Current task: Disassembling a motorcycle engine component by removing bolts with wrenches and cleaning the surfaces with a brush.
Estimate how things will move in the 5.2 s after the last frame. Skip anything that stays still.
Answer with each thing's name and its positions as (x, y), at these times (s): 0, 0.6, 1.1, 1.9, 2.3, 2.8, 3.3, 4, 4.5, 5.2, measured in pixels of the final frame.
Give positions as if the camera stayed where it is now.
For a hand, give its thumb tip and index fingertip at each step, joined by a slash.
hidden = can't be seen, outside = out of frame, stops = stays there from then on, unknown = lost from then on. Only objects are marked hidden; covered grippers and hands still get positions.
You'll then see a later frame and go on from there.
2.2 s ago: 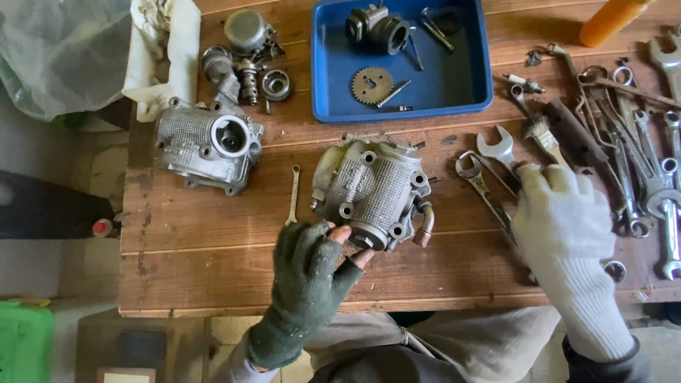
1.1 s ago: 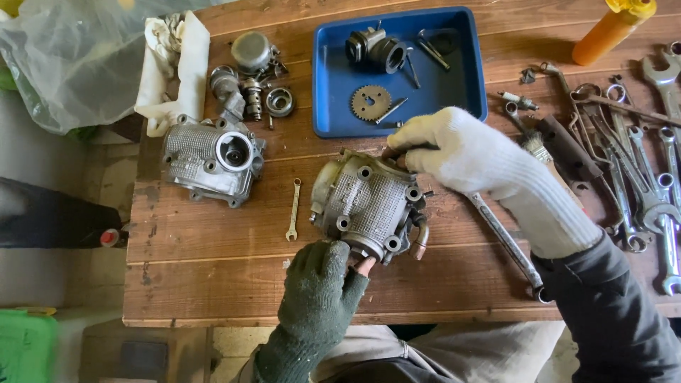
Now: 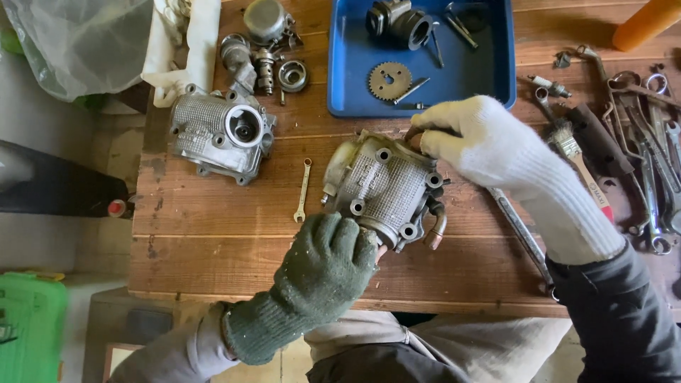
left hand: (389, 242)/(359, 246) (376, 253)/(359, 244) (366, 203)/(351, 148) (382, 230)/(340, 171) (381, 228)/(344, 172) (377, 231)/(344, 173) (415, 257)/(373, 178) (394, 251)/(387, 180) (395, 251)/(383, 181) (393, 253)/(380, 181)
right hand: (420, 138)/(412, 146) (421, 141)/(409, 131) (445, 238)/(444, 226) (407, 246)/(433, 277) (394, 250)/(439, 262) (406, 258)/(442, 260) (507, 231)/(520, 221) (632, 173)/(644, 154) (550, 202)/(564, 195) (547, 225)/(553, 212)

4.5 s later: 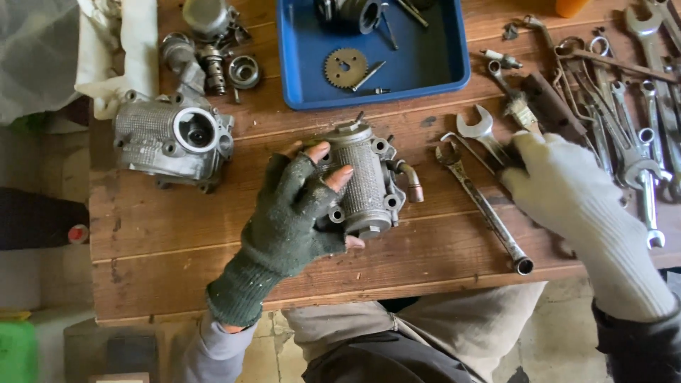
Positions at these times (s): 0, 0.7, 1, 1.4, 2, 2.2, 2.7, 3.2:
large silver combination wrench: (521, 176) (526, 185) (541, 176) (548, 226) (495, 246) (493, 229) (490, 217) (573, 192)
left hand: (368, 240)/(346, 170) (366, 242)/(343, 171) (363, 244)/(339, 172) (363, 238)/(340, 171) (360, 236)/(338, 171) (360, 239)/(337, 172) (360, 247)/(341, 173) (334, 205)/(336, 171)
right hand: (512, 172)/(524, 163) (511, 194)/(515, 182) (528, 177)/(522, 163) (501, 213)/(506, 207) (453, 250)/(439, 235) (449, 240)/(436, 226) (470, 224)/(428, 223) (532, 195)/(516, 178)

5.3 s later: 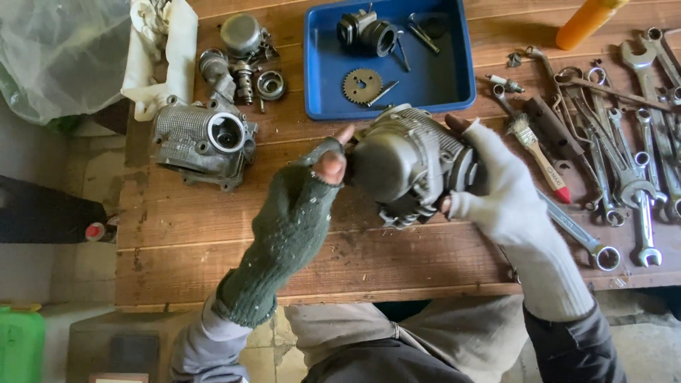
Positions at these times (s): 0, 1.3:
finned engine cylinder head with caps and bent pipe: (410, 166) (366, 200)
left hand: (337, 168)/(336, 192) (322, 227)/(334, 189)
right hand: (443, 209)/(445, 125) (357, 197)/(349, 142)

